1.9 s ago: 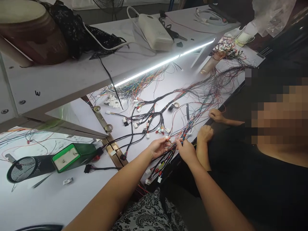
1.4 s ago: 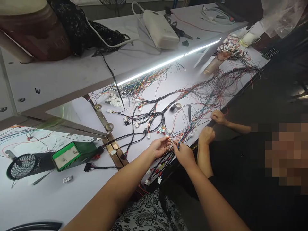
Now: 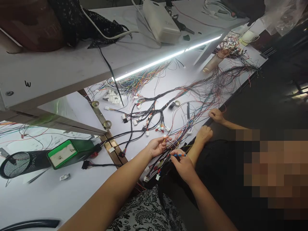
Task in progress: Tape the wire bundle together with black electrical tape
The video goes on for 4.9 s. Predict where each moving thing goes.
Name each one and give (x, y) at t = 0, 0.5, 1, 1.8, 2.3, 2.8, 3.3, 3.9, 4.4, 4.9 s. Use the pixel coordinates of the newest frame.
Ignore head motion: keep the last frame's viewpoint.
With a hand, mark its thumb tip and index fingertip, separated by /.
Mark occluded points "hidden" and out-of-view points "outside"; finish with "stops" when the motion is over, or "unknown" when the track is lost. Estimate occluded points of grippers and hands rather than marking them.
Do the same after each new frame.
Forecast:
blue and orange pick tool: (179, 155) (179, 152) (191, 148) (188, 145) (183, 146) (182, 145) (181, 145) (178, 144) stops
multicolored wire bundle with white connectors: (171, 142) (172, 144) (175, 146) (176, 148) (174, 148) stops
left hand: (166, 138)/(168, 138) (168, 140)/(170, 141) (174, 150)/(175, 148) (175, 153)/(179, 151) (174, 152)/(179, 151) (172, 152)/(176, 150) (171, 152)/(176, 152) (172, 152)/(175, 153) (171, 152)/(174, 152) (170, 150)/(175, 150)
right hand: (172, 155)/(171, 156) (173, 156)/(171, 152) (182, 150)/(182, 146) (179, 148)/(179, 146) (177, 149)/(176, 147) (176, 147)/(175, 146) (174, 148)/(174, 147) (174, 145)/(182, 134) (175, 144)/(182, 135) (176, 144)/(179, 142)

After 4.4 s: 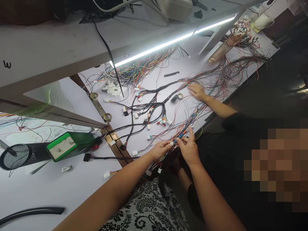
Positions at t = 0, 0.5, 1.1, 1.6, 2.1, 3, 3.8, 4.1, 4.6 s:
right hand: (177, 138)/(185, 129) (178, 137)/(181, 136) (184, 135)/(181, 131) (181, 137)/(178, 134) (176, 142)/(176, 138) (181, 139)/(177, 139) (179, 140)/(179, 136) stops

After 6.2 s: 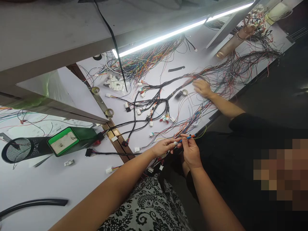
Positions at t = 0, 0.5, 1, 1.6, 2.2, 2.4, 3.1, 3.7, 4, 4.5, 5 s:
left hand: (177, 145)/(181, 139) (177, 144)/(181, 139) (176, 144)/(180, 145) (176, 145)/(179, 146) (176, 146)/(176, 144) stops
right hand: (184, 139)/(181, 135) (184, 139)/(180, 136) (182, 137)/(179, 137) (180, 137)/(178, 139) (181, 140)/(180, 139) (180, 140)/(179, 140) (179, 140)/(179, 139) (178, 140)/(177, 140) (177, 139)/(177, 140) (178, 139)/(188, 130) (178, 138)/(187, 128)

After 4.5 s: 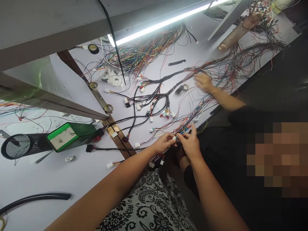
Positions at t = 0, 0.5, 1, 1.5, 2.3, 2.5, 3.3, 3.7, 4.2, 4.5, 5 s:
blue and orange pick tool: (184, 132) (184, 131) (194, 122) (175, 140) (177, 140) (181, 140) (179, 142) (177, 140) stops
left hand: (176, 141)/(175, 139) (176, 142)/(174, 140) (174, 136)/(175, 134) (172, 131)/(173, 132) (171, 129)/(172, 131) (169, 129)/(171, 128) (168, 129)/(169, 131) stops
right hand: (178, 134)/(188, 125) (178, 133)/(188, 123) (189, 126)/(194, 118) (170, 138)/(171, 138) (177, 141)/(178, 141) (179, 141)/(178, 140) (177, 141)/(174, 138) (176, 140)/(172, 136) (173, 138)/(171, 138) (172, 139)/(172, 142) (171, 136)/(172, 139)

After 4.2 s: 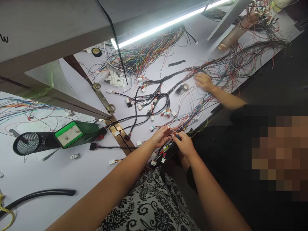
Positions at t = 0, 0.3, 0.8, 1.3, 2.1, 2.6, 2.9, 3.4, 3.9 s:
blue and orange pick tool: (178, 137) (178, 137) (177, 136) (177, 134) (176, 134) (176, 133) (175, 132) (175, 131) (177, 137)

